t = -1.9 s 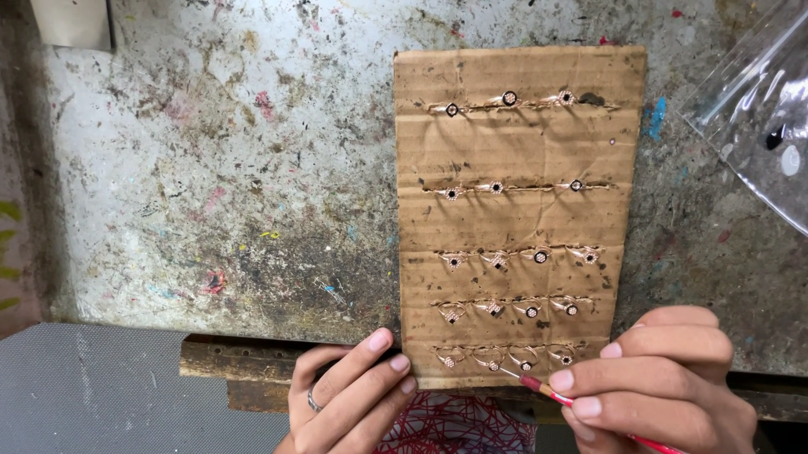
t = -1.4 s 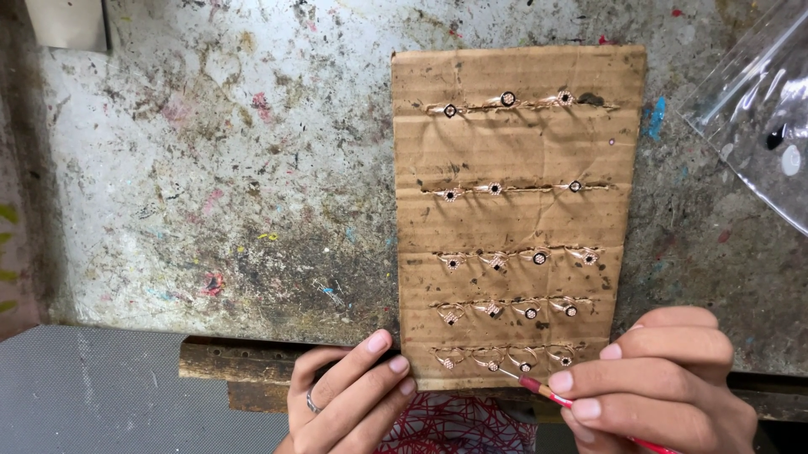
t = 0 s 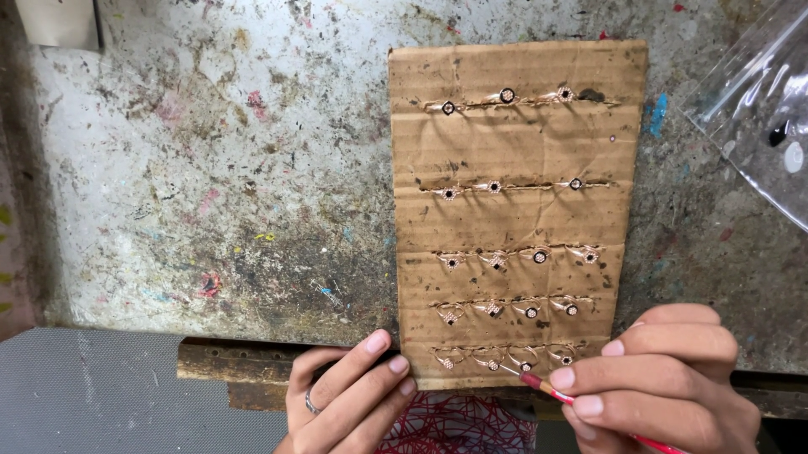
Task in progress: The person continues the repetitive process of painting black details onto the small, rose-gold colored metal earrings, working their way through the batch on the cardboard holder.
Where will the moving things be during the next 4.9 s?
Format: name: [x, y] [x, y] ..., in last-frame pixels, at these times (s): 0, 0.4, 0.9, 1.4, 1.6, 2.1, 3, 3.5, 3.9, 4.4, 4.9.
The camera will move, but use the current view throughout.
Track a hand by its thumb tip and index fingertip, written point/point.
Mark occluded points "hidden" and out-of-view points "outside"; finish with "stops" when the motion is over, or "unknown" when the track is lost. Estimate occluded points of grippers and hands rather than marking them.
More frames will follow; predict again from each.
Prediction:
cardboard holder with rose-gold jewelry: [513, 217] [513, 218] [513, 219] [514, 219] [513, 219] [514, 218] [541, 273] [502, 274] [506, 276] [514, 278] [527, 280]
red fine-tipped painting tool: [609, 420] [609, 420] [608, 421] [608, 425] [608, 424] [611, 421] outside outside outside outside outside
left hand: [405, 386]/[412, 379] [404, 385]/[411, 382] [407, 386]/[411, 383] [404, 383]/[411, 383] [405, 384]/[412, 383] [405, 385]/[413, 382] [359, 402]/[392, 388] [342, 362]/[373, 345] [347, 364]/[372, 345] [352, 364]/[377, 351] [361, 361]/[386, 358]
right hand: [573, 399]/[587, 406] [577, 402]/[592, 407] [575, 407]/[588, 408] [574, 411]/[585, 409] [576, 411]/[587, 409] [580, 403]/[598, 410] outside outside outside outside outside

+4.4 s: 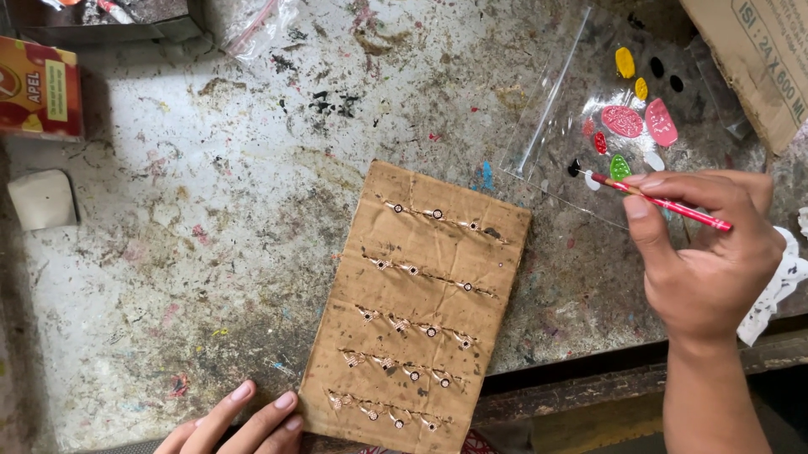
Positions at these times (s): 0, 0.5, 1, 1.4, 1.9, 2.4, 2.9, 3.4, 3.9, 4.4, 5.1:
cardboard holder with rose-gold jewelry: [415, 313] [416, 311] [412, 308] [393, 298] [369, 291] [372, 289] [375, 288] stops
red fine-tipped painting tool: [660, 202] [661, 201] [691, 240] [478, 430] [449, 421] [450, 426] [451, 428] [447, 429] [449, 429] stops
left hand: [280, 427]/[300, 409] [280, 420]/[301, 410] [267, 421]/[296, 413] [290, 419]/[286, 417] [263, 413]/[269, 416] [260, 411]/[264, 431] [266, 418]/[271, 425] stops
right hand: [630, 191]/[654, 189] [629, 190]/[653, 187] [668, 235]/[691, 228] [459, 428]/[475, 423] [432, 420]/[444, 415] [438, 417]/[444, 419] [440, 417]/[444, 424] [437, 417]/[440, 427] [438, 418]/[444, 428] stops

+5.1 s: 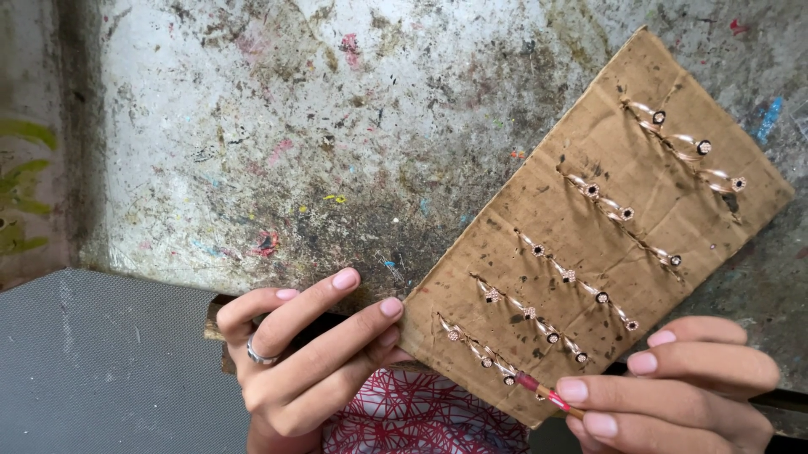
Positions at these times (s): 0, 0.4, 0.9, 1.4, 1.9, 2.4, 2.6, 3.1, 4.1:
red fine-tipped painting tool: [603, 425] [603, 427] [604, 427] [602, 426] [602, 427] [603, 426] [603, 426] [602, 425] [692, 452]
right hand: [587, 408]/[596, 417] [587, 408]/[595, 417] [586, 408]/[594, 417] [585, 410]/[594, 417] [588, 411]/[594, 417] [586, 411]/[591, 415] [583, 411]/[593, 418] [581, 411]/[593, 415] [663, 406]/[711, 448]

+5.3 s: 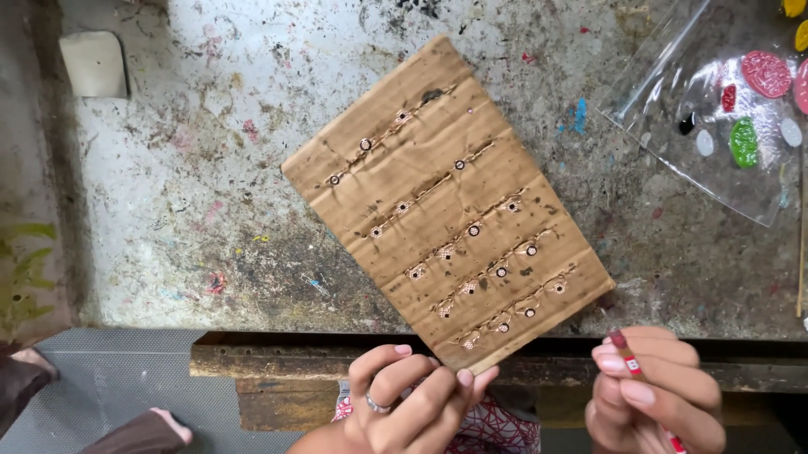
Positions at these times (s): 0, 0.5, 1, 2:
cardboard holder with rose-gold jewelry: [449, 212] [451, 214] [452, 216] [435, 256]
red fine-tipped painting tool: [648, 395] [574, 415] [569, 398] outside
left hand: [491, 371]/[459, 388] [417, 373]/[382, 388] [307, 269]/[259, 220] [328, 372]/[334, 363]
right hand: [616, 386]/[636, 392] [498, 389]/[563, 411] [493, 366]/[559, 386] [797, 269]/[805, 253]

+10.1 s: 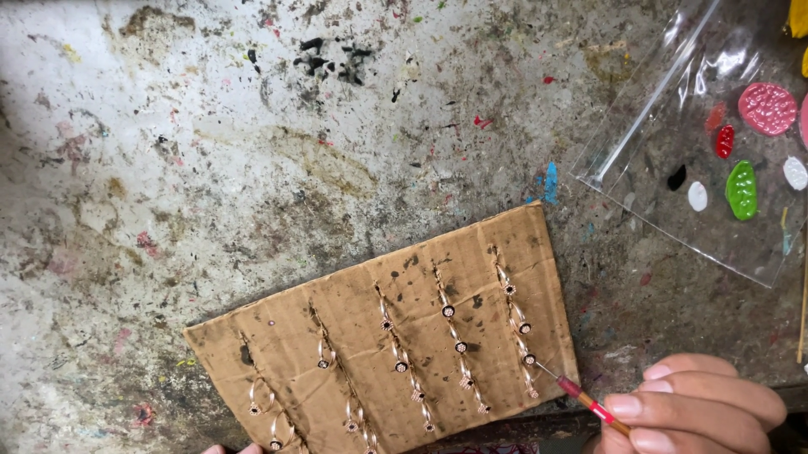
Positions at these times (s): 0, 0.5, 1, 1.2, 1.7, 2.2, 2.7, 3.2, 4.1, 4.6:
cardboard holder with rose-gold jewelry: hidden hidden [431, 296] [453, 299] [478, 331] [482, 320] [499, 318] [508, 374] [519, 420] [521, 427]
red fine-tipped painting tool: [631, 433] [668, 438] [725, 390] [719, 412] outside outside outside outside outside outside
right hand: [613, 416]/[643, 434] [658, 448]/[669, 434] [707, 381]/[695, 356] [704, 397]/[695, 387] outside outside [600, 453]/outside outside outside [802, 267]/outside

